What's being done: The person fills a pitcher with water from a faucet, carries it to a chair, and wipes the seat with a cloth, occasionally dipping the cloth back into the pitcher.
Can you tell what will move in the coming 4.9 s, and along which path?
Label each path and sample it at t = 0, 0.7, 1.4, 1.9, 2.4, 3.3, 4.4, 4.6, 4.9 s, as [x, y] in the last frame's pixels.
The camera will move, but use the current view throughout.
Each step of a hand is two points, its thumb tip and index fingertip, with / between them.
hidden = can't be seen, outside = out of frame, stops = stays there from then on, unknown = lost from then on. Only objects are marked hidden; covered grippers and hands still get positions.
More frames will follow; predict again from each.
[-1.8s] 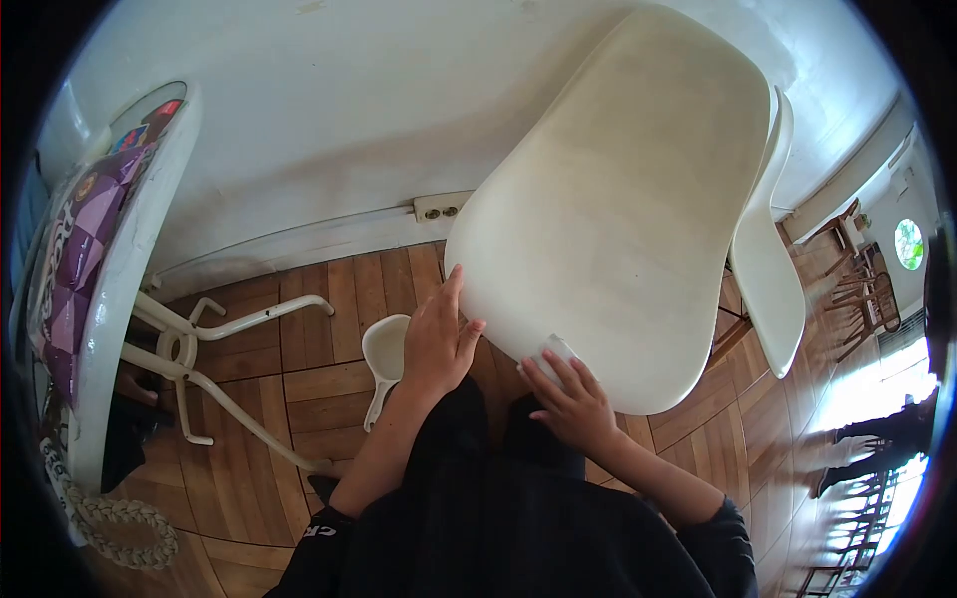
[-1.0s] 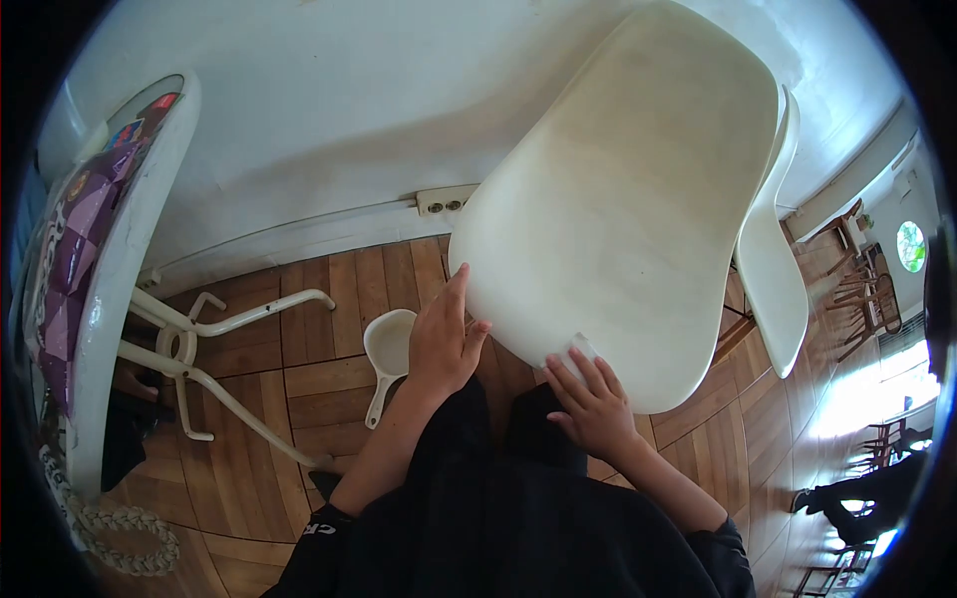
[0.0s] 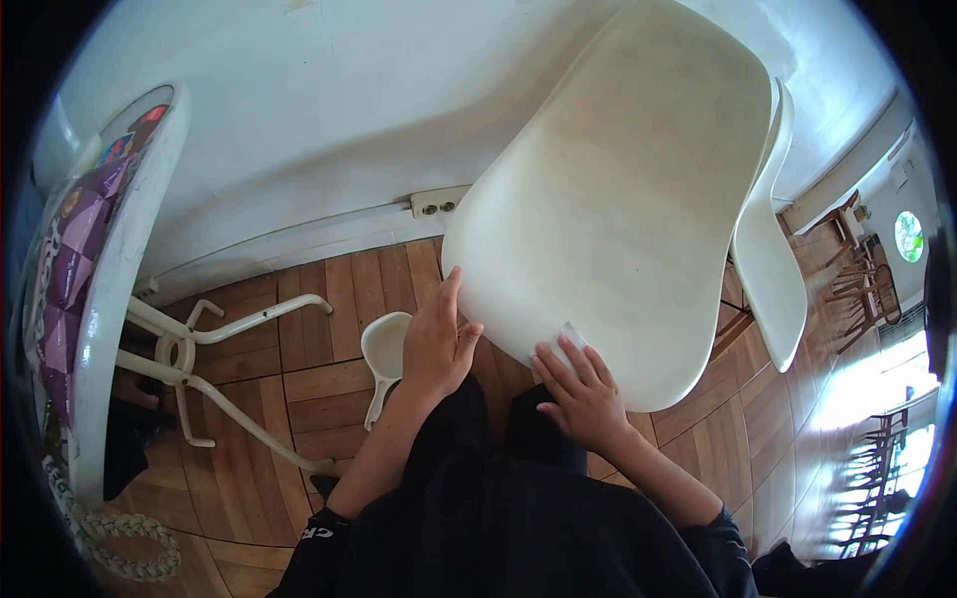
small white cloth: [562, 345] [552, 338] [565, 330] [572, 332] [580, 339] [498, 315] [505, 290] [567, 344] [519, 267]
left hand: [483, 320]/[454, 265] [486, 321]/[456, 268] [490, 359]/[479, 314] [524, 374]/[513, 337] [505, 371]/[492, 333] [427, 356]/[411, 337] [456, 363]/[442, 334] [456, 371]/[442, 342] [454, 370]/[441, 342]
right hand: [542, 403]/[536, 358] [539, 400]/[531, 353] [543, 386]/[544, 337] [546, 382]/[549, 338] [547, 390]/[552, 344] [484, 393]/[478, 333] [485, 366]/[480, 307] [547, 414]/[546, 358] [510, 316]/[525, 259]

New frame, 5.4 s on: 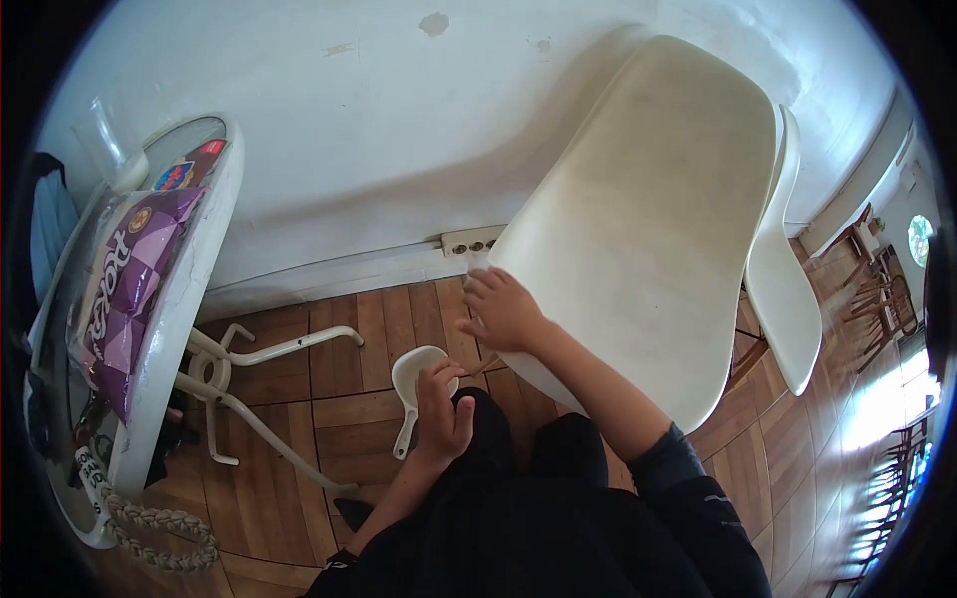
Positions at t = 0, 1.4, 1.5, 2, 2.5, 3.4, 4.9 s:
small white cloth: [478, 265] [580, 379] [611, 406] [674, 415] [680, 415] [728, 356] hidden
left hand: [473, 392]/[461, 368] [567, 417]/[566, 376] [588, 432]/[589, 395] [632, 427]/[635, 388] [680, 402]/[683, 366] [668, 382]/[666, 355] [674, 394]/[672, 363]
right hand: [465, 324]/[471, 293] [537, 420]/[562, 370] [569, 441]/[597, 394] [629, 433]/[666, 400] [638, 439]/[671, 404] [723, 362]/[733, 345] [709, 372]/[727, 352]

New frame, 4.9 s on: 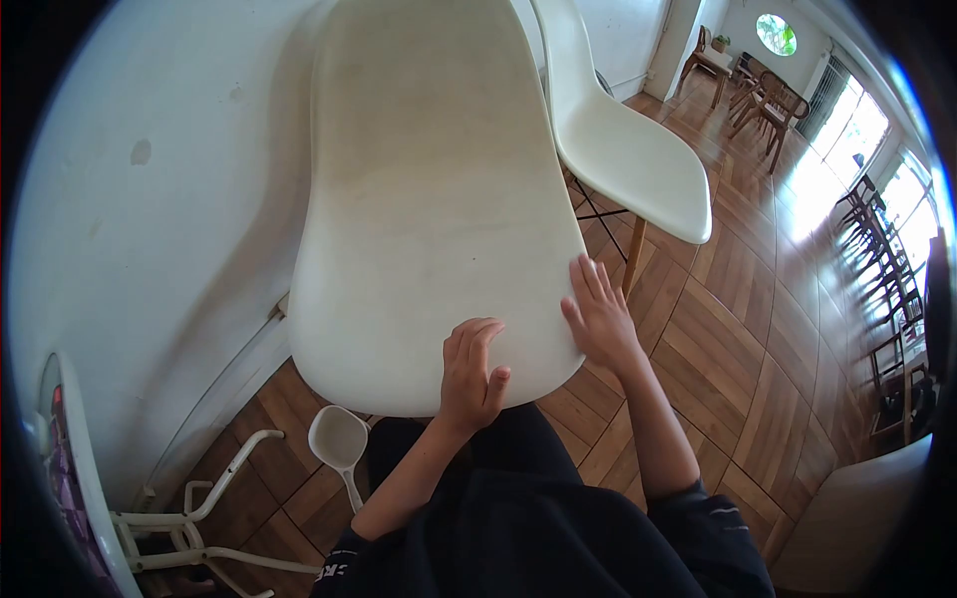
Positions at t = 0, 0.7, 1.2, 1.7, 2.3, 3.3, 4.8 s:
right hand: [561, 299]/[578, 261] [547, 234]/[567, 206] [548, 241]/[564, 209] [543, 216]/[563, 183] [547, 215]/[566, 188] [562, 359]/[584, 310] [525, 286]/[544, 245]

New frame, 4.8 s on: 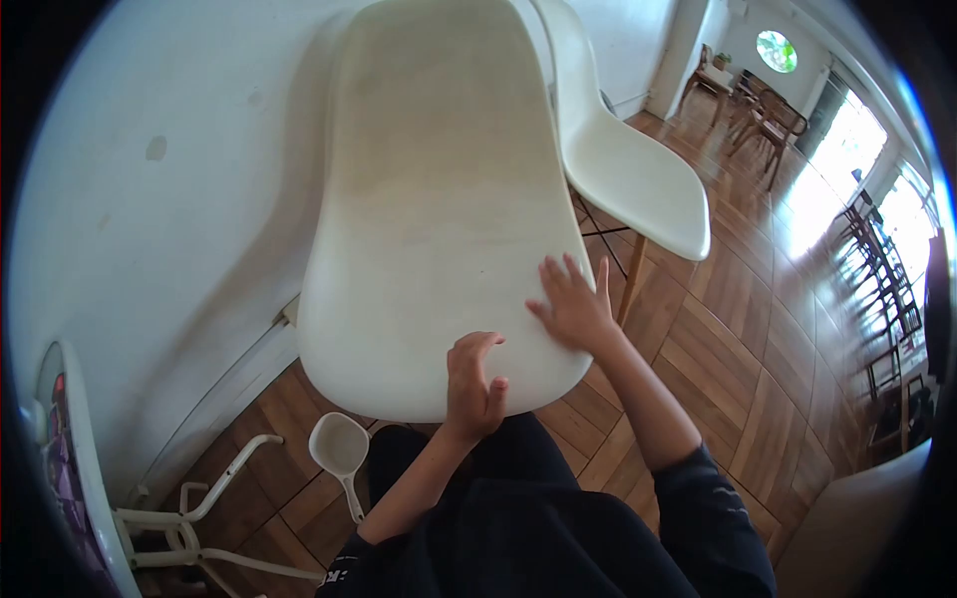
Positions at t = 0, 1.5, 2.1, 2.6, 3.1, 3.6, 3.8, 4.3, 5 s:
small white cloth: hidden [477, 253] [462, 391] [437, 262] [432, 282] [439, 349] [430, 300] [425, 262] [402, 274]
left hand: [506, 371]/[495, 333] [441, 368]/[429, 334] [417, 365]/[414, 334] [399, 378]/[409, 347] [393, 379]/[430, 397] [379, 373]/[424, 391] [382, 377]/[423, 399] [394, 376]/[425, 398] [388, 384]/[426, 403]
right hand: [530, 299]/[549, 261] [445, 208]/[453, 202] [416, 340]/[410, 316] [410, 218]/[417, 207] [403, 244]/[410, 226] [399, 298]/[398, 282] [399, 250]/[397, 241] [398, 223]/[403, 212] [372, 230]/[376, 222]

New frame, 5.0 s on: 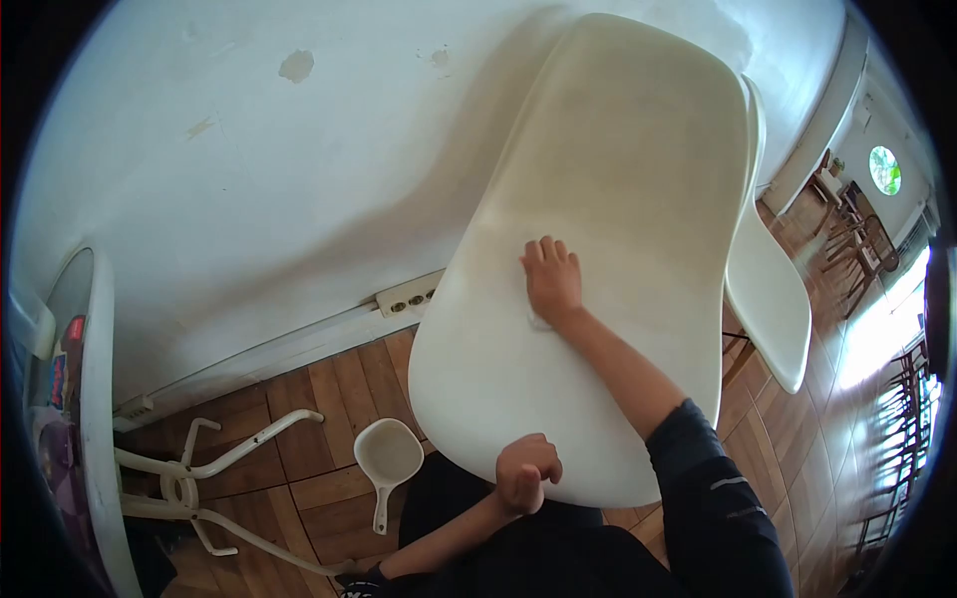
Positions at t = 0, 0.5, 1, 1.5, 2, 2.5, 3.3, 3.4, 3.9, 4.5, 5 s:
small white cloth: [540, 318] [537, 314] [532, 298] [526, 283] [572, 456] [568, 452] [563, 447] [576, 478] [516, 332] [559, 405] hidden
left hand: [532, 462]/[546, 478] [533, 462]/[545, 477] [522, 464]/[543, 474] [532, 465]/[545, 477] [515, 463]/[540, 472] [519, 465]/[542, 475] [516, 461]/[542, 470] [511, 461]/[541, 468] [514, 463]/[541, 473] [512, 454]/[541, 466] [523, 460]/[542, 473]
right hand: [524, 259]/[530, 252] [516, 261]/[529, 260] [493, 372]/[513, 373] [506, 226]/[523, 246] [530, 405]/[552, 412] [518, 317]/[528, 319] [533, 403]/[541, 399] [551, 444]/[557, 436] [527, 340]/[523, 330] [568, 426]/[563, 413] [524, 311]/[522, 302]

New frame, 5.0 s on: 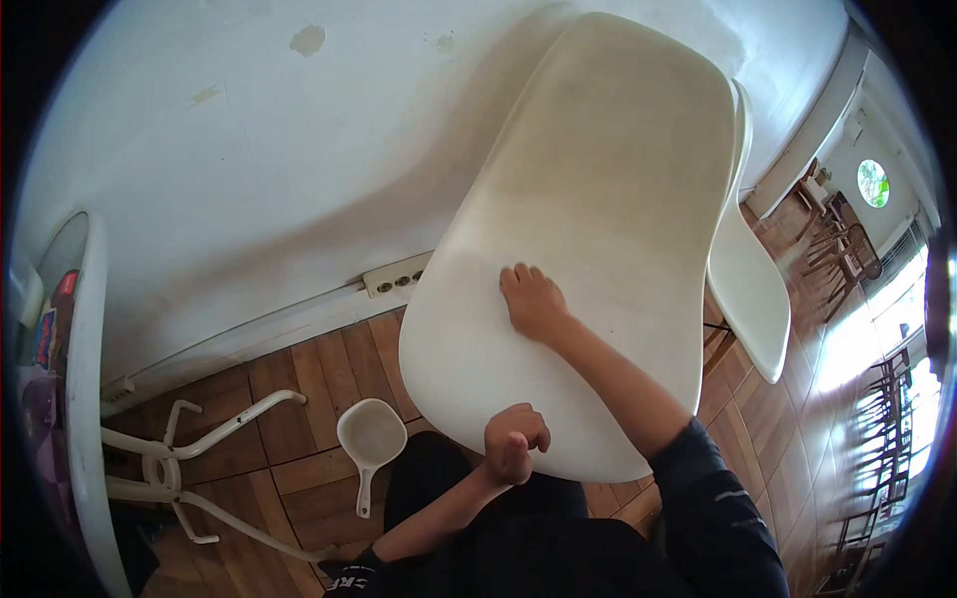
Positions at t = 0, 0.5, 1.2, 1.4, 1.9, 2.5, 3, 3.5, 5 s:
left hand: [517, 428]/[533, 446] [511, 427]/[532, 446] [508, 432]/[529, 448] [515, 430]/[532, 446] [524, 438]/[536, 447] [441, 370]/[466, 398] [446, 365]/[462, 395] [450, 362]/[463, 392] [461, 364]/[467, 395]
right hand: [513, 291]/[511, 282] [516, 309]/[517, 303] [502, 297]/[495, 280] [501, 237]/[498, 219] [519, 394]/[510, 382] [491, 271]/[486, 257] [487, 292]/[480, 278] [555, 427]/[553, 417] [565, 354]/[561, 347]

